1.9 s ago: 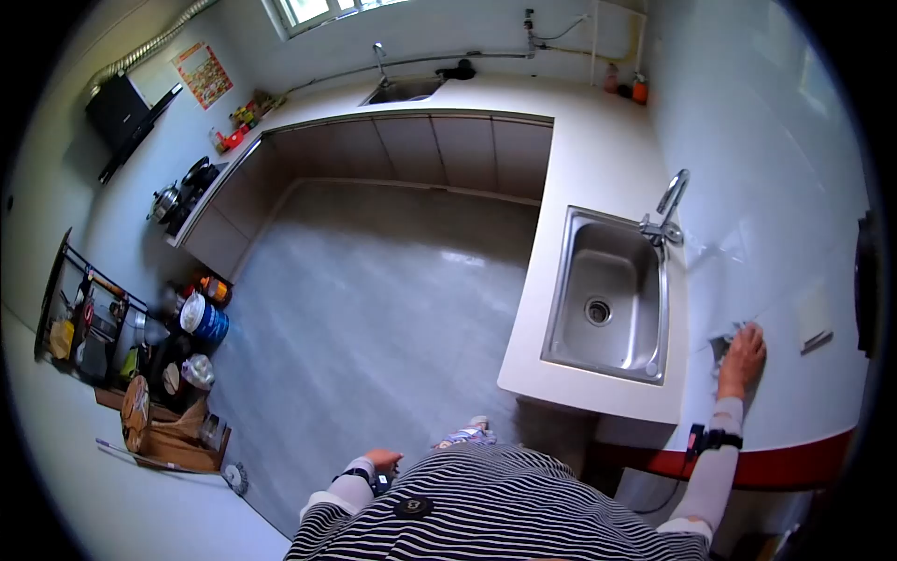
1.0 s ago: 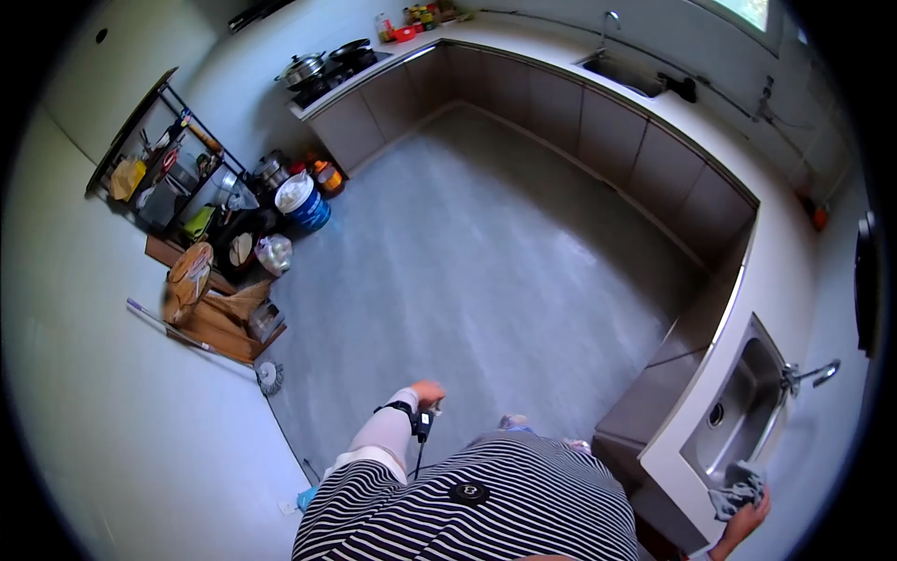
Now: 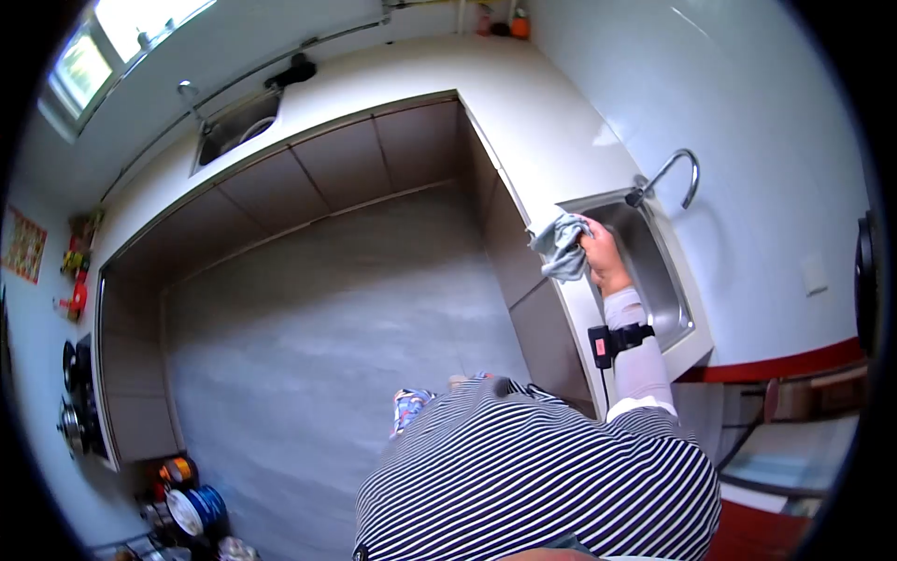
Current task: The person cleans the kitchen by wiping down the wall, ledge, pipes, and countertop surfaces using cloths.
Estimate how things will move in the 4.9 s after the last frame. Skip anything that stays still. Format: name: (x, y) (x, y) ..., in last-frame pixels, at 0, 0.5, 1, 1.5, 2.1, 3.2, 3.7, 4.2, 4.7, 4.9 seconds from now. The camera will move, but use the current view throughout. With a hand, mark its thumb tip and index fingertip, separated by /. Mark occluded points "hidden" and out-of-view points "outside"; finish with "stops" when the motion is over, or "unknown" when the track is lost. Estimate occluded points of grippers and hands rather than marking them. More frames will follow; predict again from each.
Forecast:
grey-blue cleaning cloth: (559, 244) (554, 212) (532, 173) (566, 147) (545, 141) (581, 113) (553, 79) (588, 118) (623, 164) (615, 153)
small crumpled white wipe: hidden hidden hidden (329, 231) (401, 116) hidden hidden hidden hidden hidden
left hand: (367, 461)/(368, 461) (313, 402)/(313, 403) (332, 315)/(330, 319) (340, 212)/(335, 219) (415, 104)/(409, 110) (413, 111)/(402, 104) stops
right hand: (575, 232)/(570, 217) (569, 199)/(571, 196) (540, 181)/(550, 164) (576, 150)/(584, 141) (535, 149)/(553, 142) (568, 111)/(598, 118) (539, 78)/(562, 79) (583, 120)/(596, 120) (621, 160)/(639, 173) (610, 150)/(627, 161)

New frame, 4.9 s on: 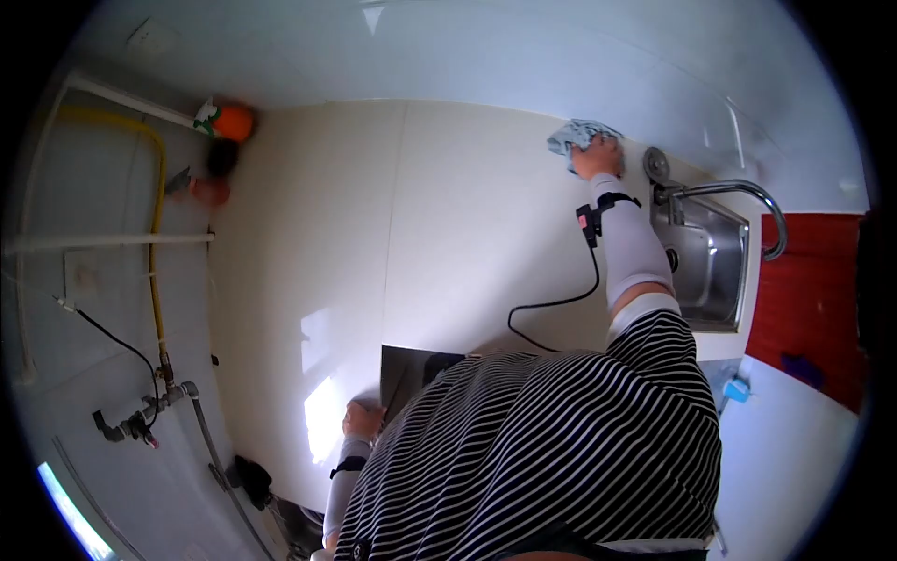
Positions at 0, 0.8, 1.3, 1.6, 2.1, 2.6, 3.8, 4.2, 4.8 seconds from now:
grey-blue cleaning cloth: (579, 139) (421, 286) (422, 152) (405, 123) (399, 258) (516, 264) (288, 130) (243, 198) (264, 176)
right hand: (575, 146)/(601, 134) (438, 313)/(415, 288) (428, 166)/(423, 137) (409, 134)/(408, 107) (417, 282)/(396, 254) (524, 288)/(518, 256) (292, 132)/(304, 107) (248, 202)/(248, 187) (273, 183)/(270, 170)

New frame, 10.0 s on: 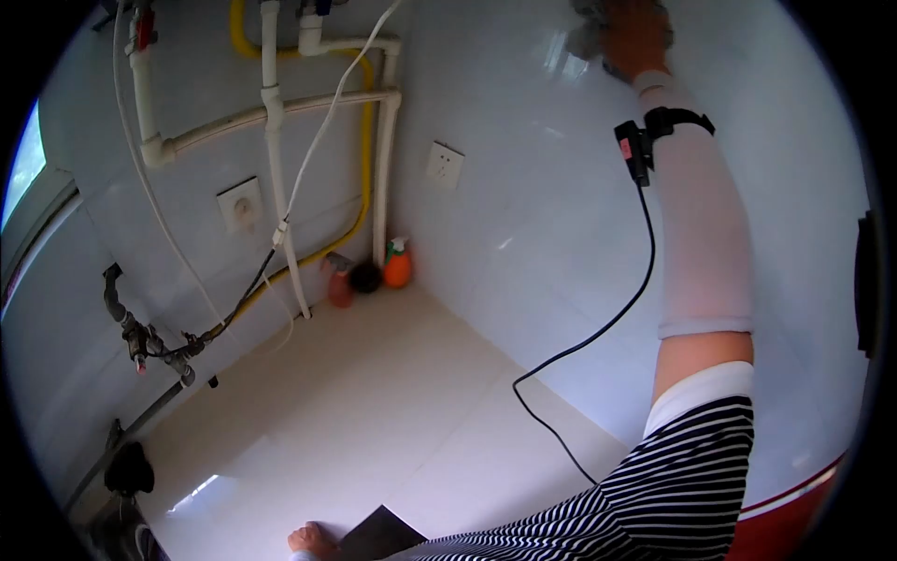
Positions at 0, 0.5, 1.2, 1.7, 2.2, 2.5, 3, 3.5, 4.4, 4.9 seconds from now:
grey-blue cleaning cloth: (600, 28) (458, 99) (595, 362) (720, 283) (703, 229) (685, 230) (589, 377) (465, 533) (292, 491) (205, 434)
left hand: (342, 548)/(312, 535) (340, 546)/(308, 532) (341, 548)/(310, 530) (341, 544)/(321, 534) (341, 552)/(315, 539) (347, 560)/(318, 545) outside/(315, 556) outside stops
right hand: (609, 25)/outside (468, 111)/(457, 91) (605, 375)/(596, 355) (729, 296)/(737, 268) (715, 247)/(724, 213) (704, 245)/(704, 207) (593, 383)/(594, 373) (476, 525)/(461, 523) (303, 486)/(288, 476) (211, 434)/(204, 413)

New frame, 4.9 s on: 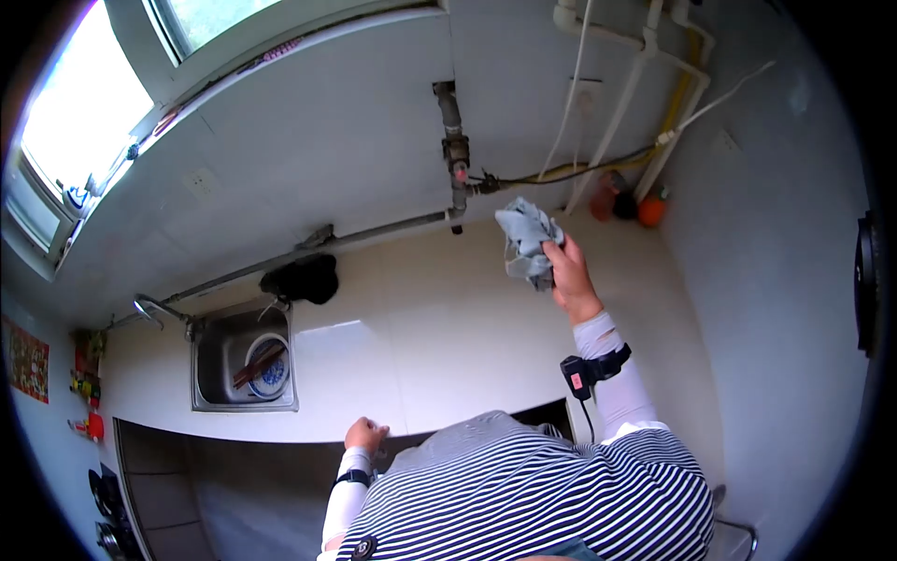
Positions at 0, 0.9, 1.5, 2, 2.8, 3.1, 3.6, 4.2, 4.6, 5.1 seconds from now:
grey-blue cleaning cloth: (528, 240) (414, 34) (406, 42) (446, 35) (409, 36) (415, 35) (345, 49) (333, 52) outside outside
right hand: (543, 239)/(534, 224) (427, 22)/(422, 21) (426, 28)/(420, 26) (460, 26)/(455, 21) (420, 22)/(417, 22) (426, 21)/(423, 22) (347, 33)/(353, 26) (332, 32)/(349, 24) outside outside

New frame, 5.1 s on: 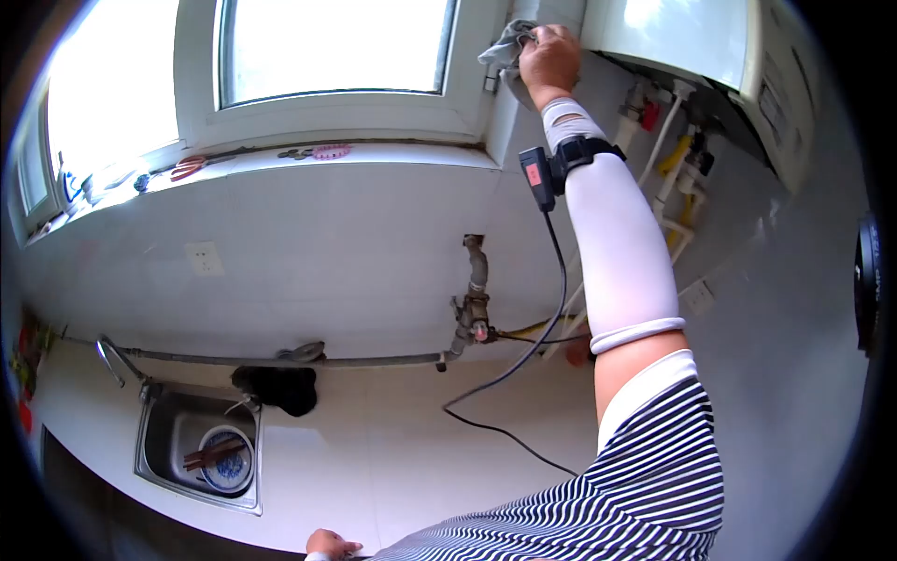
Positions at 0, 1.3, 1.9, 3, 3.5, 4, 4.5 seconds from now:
grey-blue cleaning cloth: (510, 52) (531, 197) (529, 74) (427, 187) (401, 186) (355, 189) (383, 188)
left hand: (362, 547)/(343, 550) (359, 546)/(341, 548) (358, 544)/(341, 547) (355, 541)/(340, 545) (353, 540)/(340, 545) (349, 536)/(340, 543) (347, 535)/(339, 542)
right hand: (530, 38)/(532, 33) (541, 181)/(541, 174) (493, 93)/(493, 85) (429, 165)/(437, 157) (402, 168)/(407, 153) (358, 171)/(358, 153) (385, 179)/(385, 167)

